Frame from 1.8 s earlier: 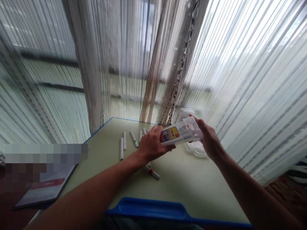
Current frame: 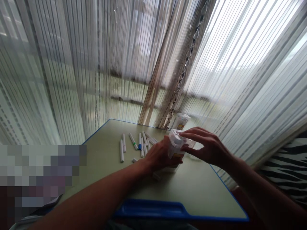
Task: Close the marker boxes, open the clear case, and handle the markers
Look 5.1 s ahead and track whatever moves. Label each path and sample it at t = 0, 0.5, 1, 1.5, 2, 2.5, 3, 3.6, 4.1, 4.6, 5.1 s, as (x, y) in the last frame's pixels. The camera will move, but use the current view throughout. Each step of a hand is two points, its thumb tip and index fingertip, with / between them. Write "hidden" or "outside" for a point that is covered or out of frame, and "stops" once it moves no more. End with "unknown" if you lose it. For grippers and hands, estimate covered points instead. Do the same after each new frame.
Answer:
translucent marker box with yellow label: (175, 150) (173, 150) (179, 151) (183, 151) (181, 150) (180, 150) (181, 150) (182, 151) stops
left hand: (182, 163)/(173, 142) (180, 163)/(171, 142) (182, 145)/(177, 131) (184, 144)/(180, 133) (181, 150)/(180, 131) (180, 151)/(180, 132) (180, 152)/(184, 136) (180, 152)/(183, 138) (181, 153)/(182, 135) (187, 151)/(181, 138) (183, 153)/(182, 136)
right hand: (183, 150)/(179, 136) (179, 146)/(176, 130) (185, 147)/(182, 132) (189, 144)/(185, 134) (183, 150)/(185, 132) (183, 150)/(186, 134) (184, 153)/(186, 133) (191, 152)/(186, 134) (186, 154)/(187, 131) (190, 150)/(187, 135) (184, 153)/(186, 134)

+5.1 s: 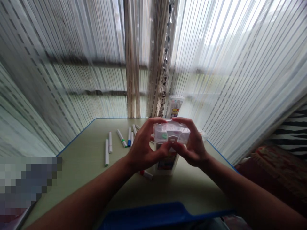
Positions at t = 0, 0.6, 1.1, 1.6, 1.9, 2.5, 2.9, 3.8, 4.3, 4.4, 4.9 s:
translucent marker box with yellow label: (169, 146) (167, 147) (161, 139) (160, 137) (160, 137) (159, 135) (155, 136) (158, 133) (157, 132) (157, 132) (158, 139)
left hand: (172, 146)/(167, 124) (164, 132)/(158, 121) (156, 124)/(152, 118) (153, 121)/(150, 117) (153, 120)/(150, 117) (155, 122)/(166, 124) (157, 126)/(159, 124) (164, 133)/(163, 123) (155, 123)/(157, 122) (152, 121)/(156, 124) (148, 121)/(165, 124)
right hand: (172, 146)/(174, 121) (173, 128)/(168, 118) (168, 137)/(158, 133) (166, 141)/(156, 135) (166, 138)/(157, 136) (167, 134)/(157, 136) (160, 158)/(153, 135) (161, 156)/(156, 139) (162, 147)/(156, 136) (163, 148)/(156, 136) (170, 151)/(159, 145)

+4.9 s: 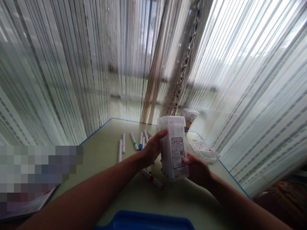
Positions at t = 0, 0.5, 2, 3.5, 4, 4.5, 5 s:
translucent marker box with yellow label: (174, 147) (170, 147) (175, 150) (176, 146) (174, 141) (197, 121) (222, 116)
left hand: (167, 129)/(181, 134) (172, 132)/(177, 134) (181, 149)/(175, 141) unknown
right hand: (183, 161)/(173, 153) (172, 167)/(166, 152) (175, 159)/(166, 147) (175, 157)/(170, 152) (183, 143)/(176, 137) (205, 130)/(204, 114) (225, 119)/(220, 112)

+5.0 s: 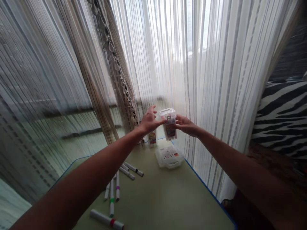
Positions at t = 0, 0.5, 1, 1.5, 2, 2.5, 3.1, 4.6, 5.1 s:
translucent marker box with yellow label: (169, 124) (168, 130) (167, 130) (167, 129) (167, 129) (165, 131) stops
clear plastic case with handle: (169, 156) (169, 156) (169, 156) (169, 156) (169, 156) (169, 156) (167, 166) outside (102, 207)
left hand: (167, 122)/(158, 109) (166, 125)/(168, 120) (164, 125)/(167, 122) (163, 123)/(166, 122) (165, 124)/(167, 120) (154, 120)/(157, 114) outside outside/(107, 208) (101, 182)/(124, 198)
right hand: (171, 126)/(168, 120) (169, 131)/(166, 126) (168, 131)/(165, 126) (167, 130)/(165, 125) (167, 131)/(165, 125) (171, 146)/(169, 135) (171, 181)/(167, 171) outside (116, 181)/(115, 176)

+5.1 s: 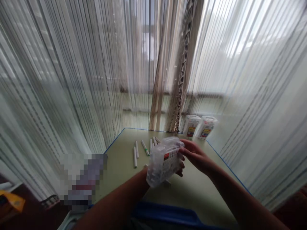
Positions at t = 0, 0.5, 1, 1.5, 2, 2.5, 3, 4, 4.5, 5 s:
clear plastic case with handle: (166, 162) (174, 146) (177, 155) (177, 159) (178, 159) (180, 161) (181, 163) (181, 162) (183, 145) (177, 138)
right hand: (180, 149)/(174, 146) (188, 143)/(185, 139) (192, 148)/(188, 149) (194, 152)/(189, 152) (196, 149)/(192, 155) (196, 145)/(196, 155) (189, 148)/(189, 143) (194, 148)/(190, 143) (207, 137)/(209, 132) (208, 141)/(205, 135)

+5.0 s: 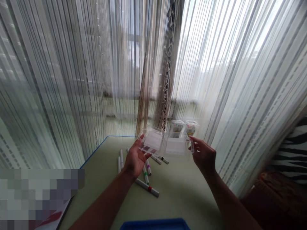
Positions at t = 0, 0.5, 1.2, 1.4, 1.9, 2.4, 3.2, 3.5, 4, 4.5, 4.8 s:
clear plastic case with handle: (164, 144) (165, 142) (177, 142) (178, 143) (174, 154) (167, 143) (191, 174) (191, 185) (188, 188) (188, 191) (190, 193)
left hand: (142, 140)/(144, 135) (141, 140)/(144, 136) (152, 148)/(155, 141) (154, 151)/(157, 142) (153, 146)/(155, 143) (161, 155)/(154, 143) (167, 162)/(164, 158) (161, 156)/(160, 160) (184, 191)/(179, 192) (176, 186)/(171, 188) (167, 171)/(167, 174)
right hand: (192, 144)/(189, 138) (189, 143)/(186, 140) (194, 142)/(193, 134) (195, 141)/(195, 134) (189, 142)/(192, 135) (180, 150)/(175, 148) (194, 154)/(192, 156) (193, 162)/(192, 166) (190, 158)/(190, 161) (190, 157)/(191, 159) (191, 157)/(191, 158)

